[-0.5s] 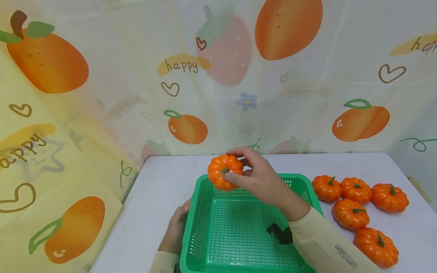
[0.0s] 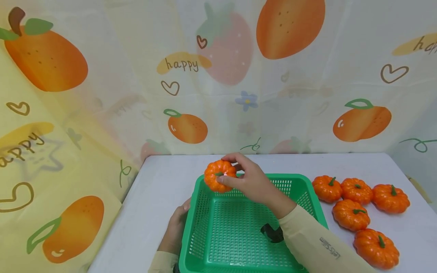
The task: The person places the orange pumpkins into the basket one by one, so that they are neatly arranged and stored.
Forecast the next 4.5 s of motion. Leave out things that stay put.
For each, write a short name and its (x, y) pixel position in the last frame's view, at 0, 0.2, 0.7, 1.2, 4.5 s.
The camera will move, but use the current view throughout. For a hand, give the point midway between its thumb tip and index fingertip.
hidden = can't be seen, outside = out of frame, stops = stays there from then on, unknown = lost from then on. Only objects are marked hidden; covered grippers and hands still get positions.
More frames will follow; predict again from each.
small orange pumpkin: (220, 176) (220, 178) (217, 189) (216, 199) (223, 208)
right hand: (215, 169) (215, 172) (212, 182) (209, 193) (233, 174)

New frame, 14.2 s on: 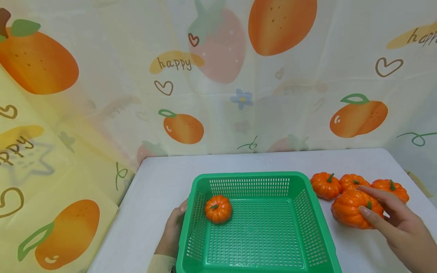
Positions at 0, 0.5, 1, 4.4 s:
large orange pumpkin: (356, 209) (346, 210) (340, 211) (271, 211)
right hand: (353, 197) (339, 199) (333, 200) (263, 202)

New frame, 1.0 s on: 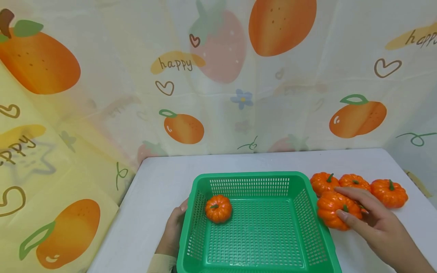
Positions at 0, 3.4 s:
large orange pumpkin: (339, 210) (271, 210)
left hand: (285, 151) (289, 143)
right hand: (332, 199) (262, 201)

